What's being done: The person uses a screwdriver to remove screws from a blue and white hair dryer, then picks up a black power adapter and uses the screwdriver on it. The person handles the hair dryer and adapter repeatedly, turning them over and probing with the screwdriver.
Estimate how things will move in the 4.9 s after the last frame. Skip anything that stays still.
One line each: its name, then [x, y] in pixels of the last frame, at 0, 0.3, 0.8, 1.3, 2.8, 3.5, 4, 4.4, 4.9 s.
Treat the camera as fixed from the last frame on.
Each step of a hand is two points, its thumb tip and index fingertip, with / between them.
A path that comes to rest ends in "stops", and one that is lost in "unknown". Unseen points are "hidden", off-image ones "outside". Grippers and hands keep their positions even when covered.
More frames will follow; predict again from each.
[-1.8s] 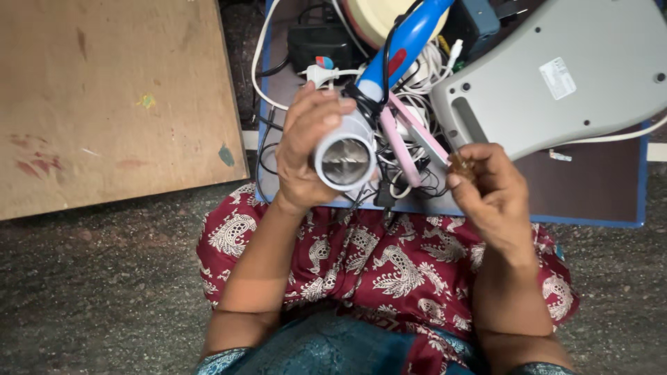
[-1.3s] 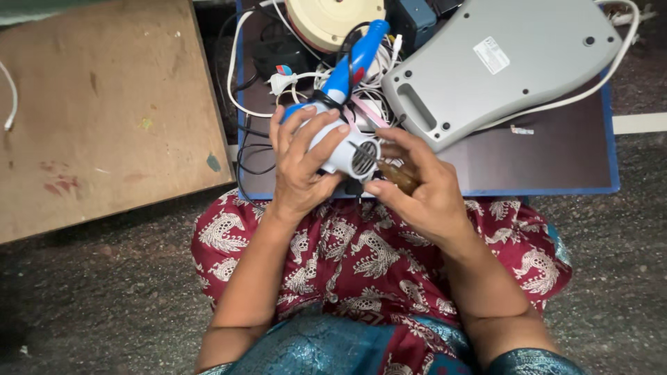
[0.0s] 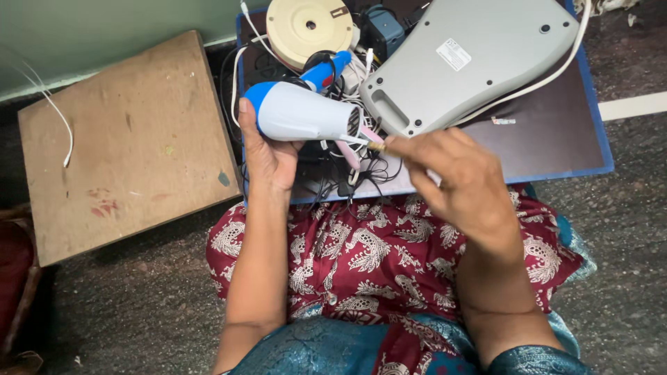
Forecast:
blue and white hair dryer: [297, 110] [298, 108] [295, 106] [307, 110] [277, 100] [278, 116] [290, 116] stops
amber-handled screwdriver: [377, 146] [371, 148] [372, 146] [369, 152] [378, 138] [431, 187] [394, 186] [401, 171] [393, 158]
left hand: [238, 104]/[273, 89] [239, 102]/[271, 89] [236, 100]/[270, 87] [254, 104]/[264, 88] [238, 119]/[223, 91] [211, 122]/[257, 97] [220, 123]/[254, 95] [229, 126]/[248, 94] [228, 123]/[248, 98]
right hand: [408, 158]/[391, 138] [396, 168]/[378, 144] [398, 163]/[380, 139] [385, 159]/[383, 140] [420, 135]/[419, 121] [492, 206]/[495, 186] [437, 215]/[452, 197] [443, 188]/[448, 179] [438, 173]/[444, 167]

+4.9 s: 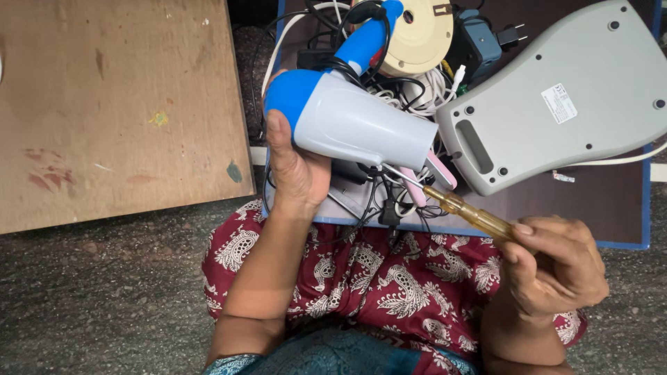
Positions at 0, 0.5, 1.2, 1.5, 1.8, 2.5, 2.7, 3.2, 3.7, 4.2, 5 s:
blue and white hair dryer: [342, 117] [346, 114] [357, 121] [349, 120] [344, 122] [338, 124] [339, 126] [339, 123] [332, 121] [339, 125] [340, 127]
amber-handled screwdriver: [459, 206] [460, 173] [434, 149] [428, 141] [434, 153] [428, 147] [427, 151] [424, 140] [426, 144] [425, 150] [420, 142]
left hand: [269, 120]/[285, 80] [292, 134]/[277, 74] [339, 156]/[276, 92] [314, 140]/[269, 92] [310, 143]/[267, 99] [301, 139]/[266, 102] [305, 141]/[268, 101] [305, 138]/[268, 100] [296, 136]/[260, 100] [301, 141]/[269, 102] [302, 140]/[269, 103]
right hand: [516, 244]/[522, 237] [533, 178]/[519, 176] [480, 139]/[457, 141] [471, 136]/[455, 139] [479, 142]/[465, 134] [472, 142]/[470, 117] [466, 134]/[450, 124] [467, 132]/[455, 135] [454, 155]/[459, 140] [459, 144]/[449, 143] [467, 131]/[457, 140]

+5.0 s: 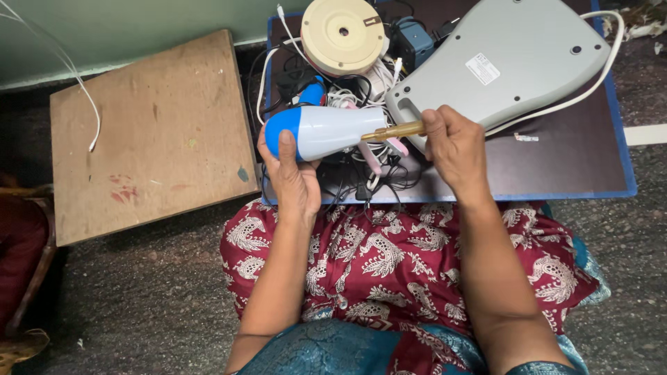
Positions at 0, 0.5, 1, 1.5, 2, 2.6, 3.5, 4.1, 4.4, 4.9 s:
blue and white hair dryer: [318, 128] [325, 126] [294, 126] [332, 133] [343, 138] [344, 140] [328, 140] [309, 119] [310, 131] [310, 140]
amber-handled screwdriver: [391, 132] [414, 136] [425, 122] [411, 142] [400, 159] [386, 167] [426, 147] [455, 135] [437, 139] [397, 170]
left hand: [282, 136]/[267, 121] [321, 145]/[270, 112] [329, 145]/[267, 114] [356, 158]/[320, 122] [367, 160]/[335, 126] [368, 166]/[325, 125] [357, 166]/[307, 127] [280, 142]/[289, 113] [266, 144]/[291, 121] [263, 140]/[296, 120]
right hand: [425, 114]/[425, 126] [445, 122]/[439, 123] [443, 133]/[433, 118] [427, 144]/[429, 128] [408, 163]/[416, 148] [396, 182]/[396, 163] [451, 151]/[455, 134] [508, 122]/[496, 124] [481, 132]/[475, 131] [419, 188]/[434, 174]

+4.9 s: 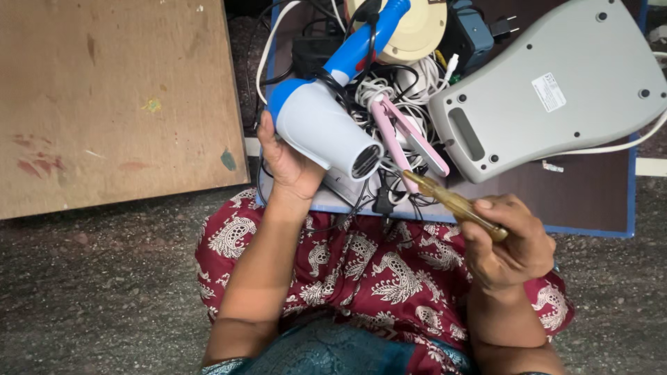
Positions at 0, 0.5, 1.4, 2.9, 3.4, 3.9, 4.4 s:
blue and white hair dryer: [321, 121] [317, 131] [321, 126] [332, 154] [318, 142] [340, 138] [340, 145]
amber-handled screwdriver: [443, 195] [458, 228] [433, 212] [431, 160] [506, 166] [483, 167] [519, 141]
left hand: [260, 113]/[303, 88] [260, 114]/[308, 94] [260, 112]/[306, 91] [278, 129]/[323, 105] [270, 127]/[305, 89] [322, 164]/[317, 95] [344, 199]/[313, 117]
right hand: [473, 227]/[487, 210] [512, 241]/[509, 216] [460, 246]/[480, 237] [455, 182]/[468, 173] [554, 182]/[559, 172] [504, 180]/[518, 170] [526, 165]/[540, 168]

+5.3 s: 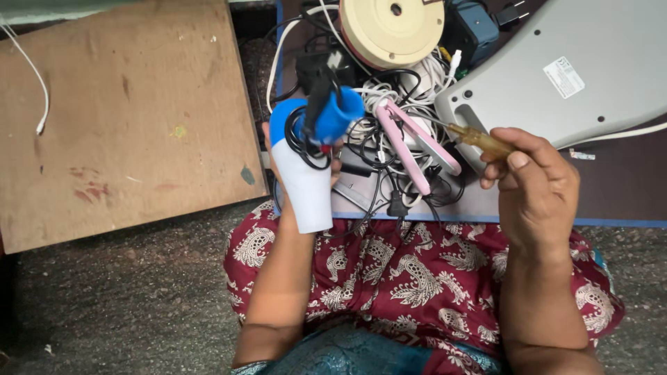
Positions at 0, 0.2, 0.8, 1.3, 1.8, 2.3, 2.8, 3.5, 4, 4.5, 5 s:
blue and white hair dryer: [305, 151] [297, 148] [310, 146] [303, 130] [266, 240] [274, 182] [336, 138] [348, 151] [366, 160] [565, 39] [364, 127]
amber-handled screwdriver: [474, 138] [468, 151] [388, 176] [466, 144] [405, 149] [447, 132] [497, 125] [503, 152] [511, 170] outside [513, 150]
left hand: [260, 128]/[321, 116] [276, 115]/[311, 104] [273, 133]/[323, 101] [311, 124]/[345, 101] [313, 286]/[309, 250] [291, 191]/[227, 142] [355, 144]/[304, 93] [346, 145]/[316, 90] [362, 166]/[340, 97] [313, 113]/[314, 95] [317, 117]/[322, 100]
right hand: [514, 154]/[501, 135] [493, 167]/[492, 143] [416, 190]/[408, 171] [494, 166]/[497, 146] [434, 160]/[426, 142] [468, 153]/[465, 125] [502, 148]/[507, 123] [463, 155]/[461, 164] [475, 164]/[460, 162] outside/[625, 113] [479, 148]/[461, 146]

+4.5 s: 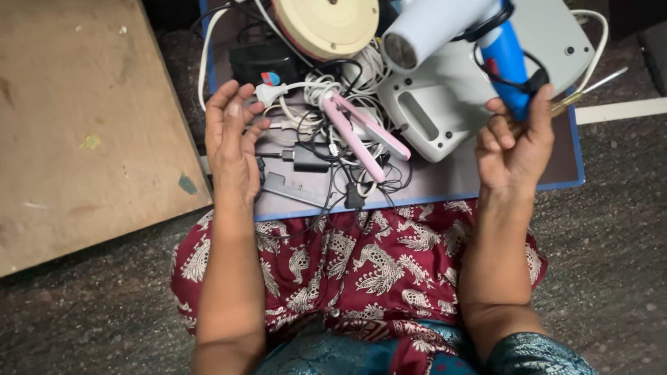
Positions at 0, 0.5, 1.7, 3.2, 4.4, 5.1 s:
blue and white hair dryer: [464, 23] [292, 116] [451, 18] [339, 112] [362, 126] [362, 126]
amber-handled screwdriver: [568, 100] [432, 127] [575, 82] [454, 100] [376, 156] [375, 156]
black power adapter: [261, 63] [261, 63] [261, 63] [214, 126] [302, 152] [303, 156]
left hand: [234, 104]/[233, 85] [239, 108]/[243, 90] [251, 114]/[233, 90] [189, 120]/[218, 81] [271, 129]/[300, 101] [273, 137]/[302, 103]
right hand: [554, 90]/[516, 88] [402, 128]/[387, 128] [559, 78]/[539, 84] [441, 112]/[441, 123] [380, 173]/[385, 155] [382, 172]/[384, 154]

